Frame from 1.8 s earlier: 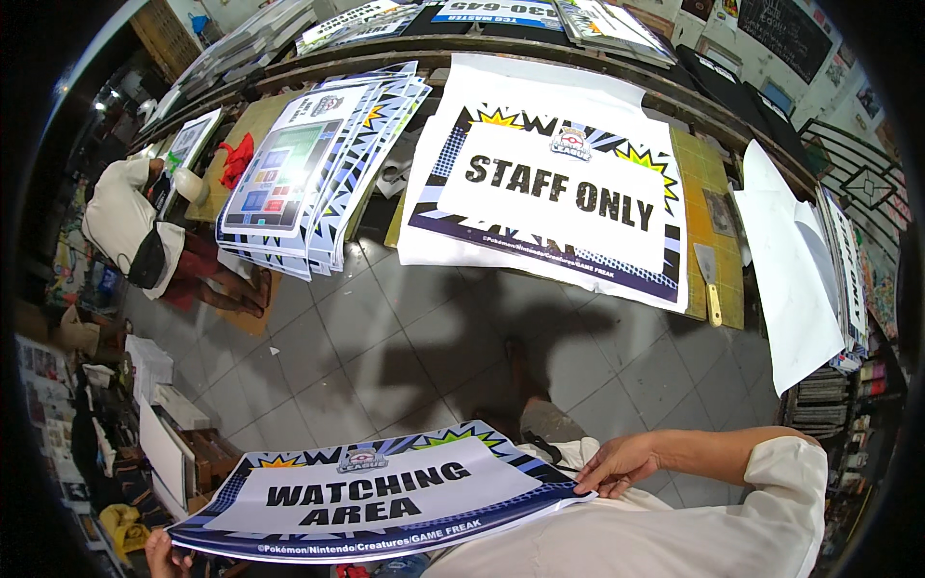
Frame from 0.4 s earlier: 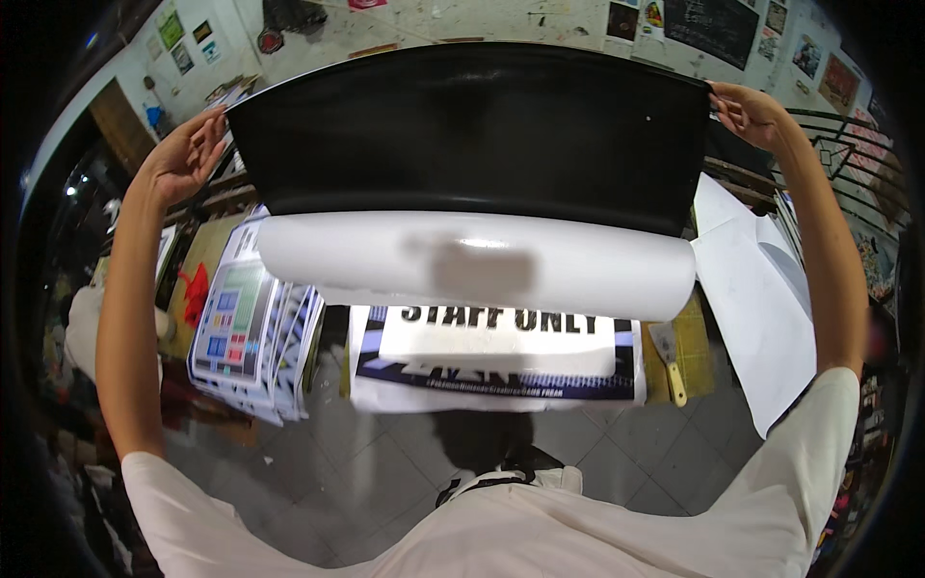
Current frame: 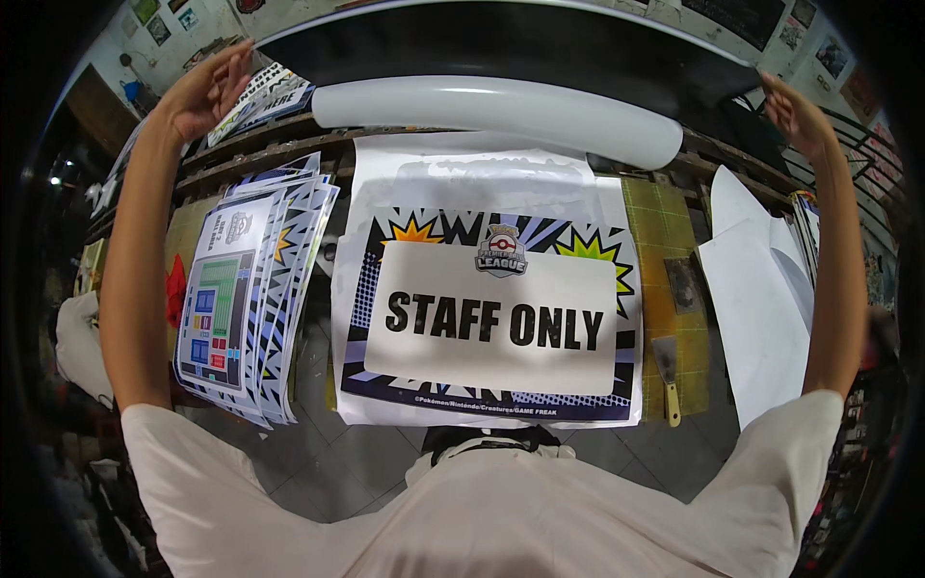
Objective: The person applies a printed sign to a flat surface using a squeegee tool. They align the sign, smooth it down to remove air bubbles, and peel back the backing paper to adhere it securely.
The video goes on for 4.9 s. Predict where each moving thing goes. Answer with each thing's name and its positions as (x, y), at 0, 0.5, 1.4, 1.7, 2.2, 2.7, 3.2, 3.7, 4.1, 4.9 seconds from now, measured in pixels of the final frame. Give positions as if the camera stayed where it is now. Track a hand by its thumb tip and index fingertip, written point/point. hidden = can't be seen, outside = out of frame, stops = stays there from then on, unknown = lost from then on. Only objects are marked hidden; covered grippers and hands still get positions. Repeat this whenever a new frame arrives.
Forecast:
WATCHING AREA printed sign: (506, 51) (491, 233) (497, 294) (497, 299) (492, 304) stops
white backing paper: (499, 111) (502, 146) (500, 178) (502, 182) hidden hidden hidden hidden (491, 184) (491, 185)
left hand: (235, 53)/(247, 52) (329, 267)/(331, 267) (342, 353)/(341, 355) (340, 363)/(337, 368) (326, 367)/(325, 372) (317, 371)/(314, 375) (320, 374)/(315, 377) (326, 378)/(322, 379) (337, 377)/(331, 377) (338, 377)/(333, 379)
right hand: (758, 78)/(752, 81) (661, 290)/(660, 299) (657, 366)/(660, 377) (650, 384)/(651, 392) (642, 393)/(641, 399) (640, 392)/(640, 401) (637, 397)/(643, 396) (642, 396)/(649, 394) stops

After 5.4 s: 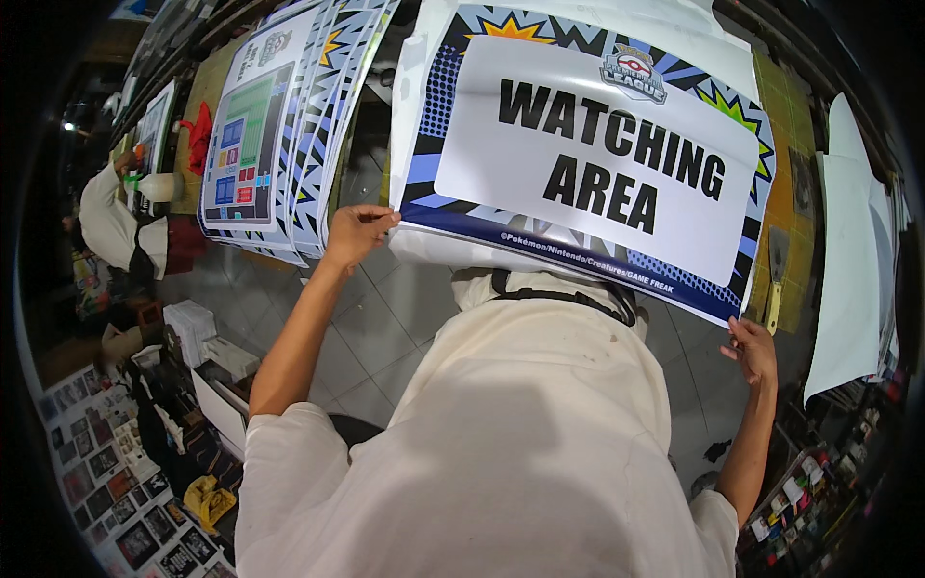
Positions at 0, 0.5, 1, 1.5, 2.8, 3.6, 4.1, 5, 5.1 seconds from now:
WATCHING AREA printed sign: (606, 163) (603, 166) (599, 165) (607, 164) hidden (609, 111) (604, 149) (598, 161) (601, 161)
white backing paper: (639, 23) hidden hidden hidden outside outside (628, 6) (625, 13) (629, 14)
left hand: (399, 216)/(394, 217) (386, 215)/(381, 215) (378, 210)/(372, 213) (352, 171)/(355, 172) unknown

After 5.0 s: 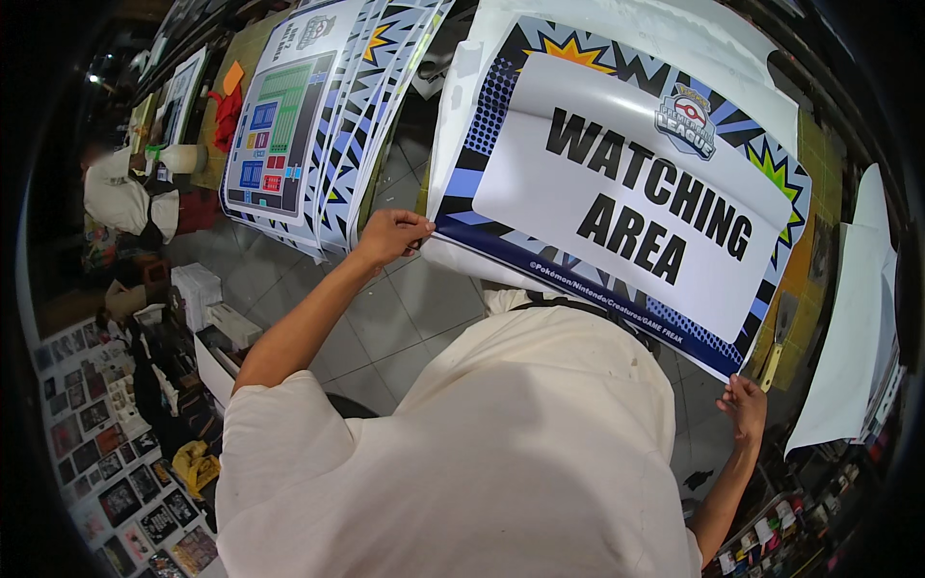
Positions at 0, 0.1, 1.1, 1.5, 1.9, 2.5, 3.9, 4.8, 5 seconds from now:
left hand: (433, 226)/(428, 229) (433, 226)/(428, 229) (419, 223)/(413, 224) (418, 223)/(413, 224) (420, 226)/(415, 225) (427, 226)/(417, 214) (572, 311)/(582, 295) (555, 303)/(571, 298) (555, 302)/(572, 296)
right hand: (734, 376)/(730, 382) (734, 376)/(730, 383) (722, 377)/(718, 376) (719, 376)/(719, 376) (719, 376)/(720, 376) (721, 376)/(727, 372) (648, 338)/(654, 329) (642, 341)/(647, 331) (643, 344)/(646, 330)

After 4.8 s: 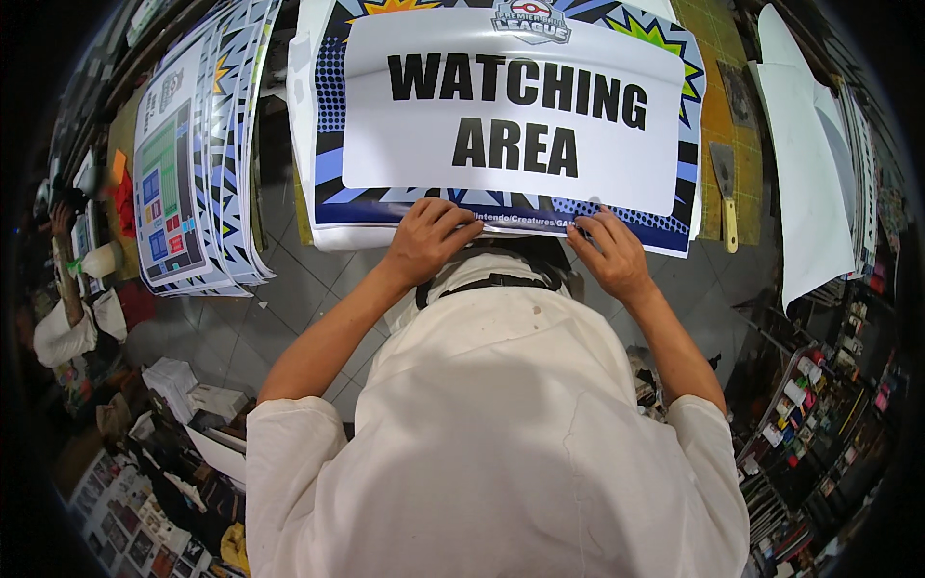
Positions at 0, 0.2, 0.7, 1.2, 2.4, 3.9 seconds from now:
left hand: (465, 238)/(478, 225) (465, 238)/(479, 224) (466, 236)/(479, 222) (460, 235)/(478, 222) (425, 244)/(424, 215) (484, 273)/(481, 210)
right hand: (575, 242)/(575, 228) (578, 244)/(574, 228) (581, 244)/(574, 227) (584, 241)/(574, 225) (588, 241)/(578, 224) (567, 273)/(609, 219)

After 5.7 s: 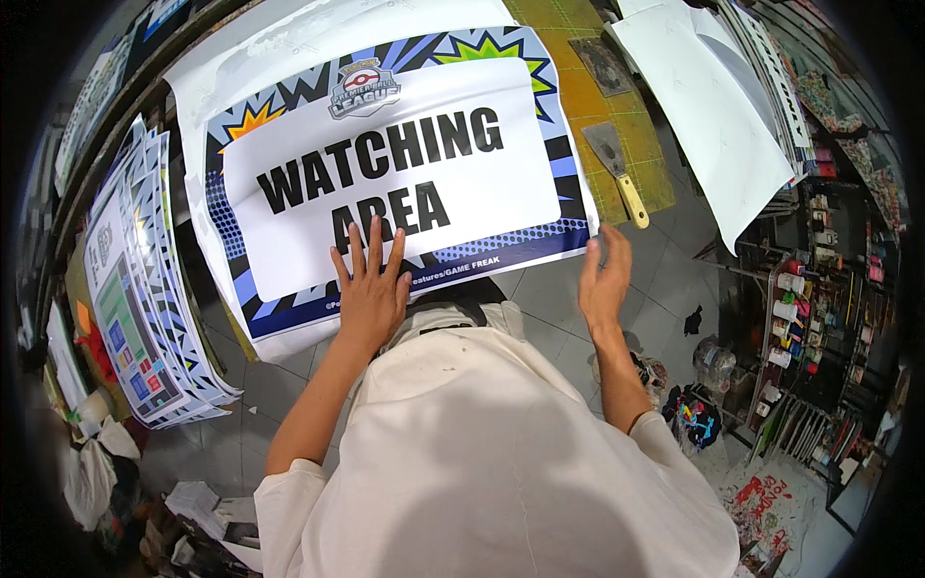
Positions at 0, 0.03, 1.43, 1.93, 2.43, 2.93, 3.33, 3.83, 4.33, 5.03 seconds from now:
left hand: (405, 276)/(397, 232) (413, 275)/(404, 230) (515, 254)/(536, 190) (500, 220)/(460, 155) (468, 262)/(447, 201) (309, 264)/(280, 222) (282, 252)/(235, 230) (385, 227)/(369, 186) (300, 241)/(264, 210) (270, 253)/(226, 247)
right hand: (580, 245)/(601, 230) (588, 244)/(601, 236) (523, 259)/(555, 206) (476, 208)/(481, 156) (460, 199)/(468, 157) (462, 199)/(471, 154) (461, 198)/(470, 154) (445, 202)/(459, 148) (490, 186)/(516, 132) (526, 163)/(566, 138)

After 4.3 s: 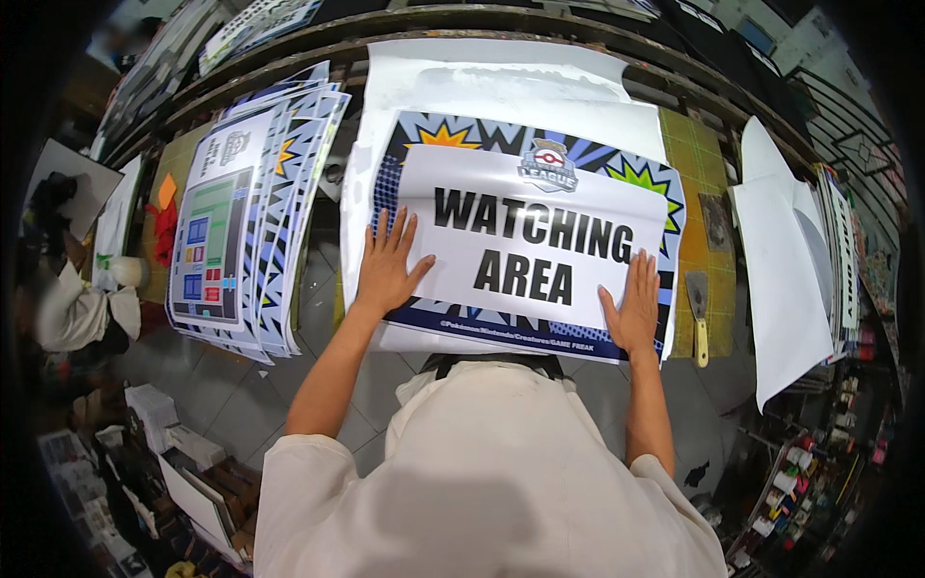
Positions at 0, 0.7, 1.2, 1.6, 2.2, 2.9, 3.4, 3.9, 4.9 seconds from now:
white backing paper: (549, 108) (549, 108) (549, 108) (549, 108) (549, 108) (521, 110) (519, 103) (522, 99) (510, 136)
left hand: (435, 260)/(416, 217) (400, 254)/(360, 226) (390, 254)/(356, 226) (460, 272)/(451, 231) (531, 288)/(528, 244) unknown
right hand: (604, 291)/(639, 256) (635, 284)/(670, 274) (635, 289)/(677, 281) (553, 286)/(577, 247) (641, 199)/(652, 179) (534, 114)/(539, 112) (546, 101)/(553, 101) (551, 96)/(558, 96) (566, 53)/(572, 53)

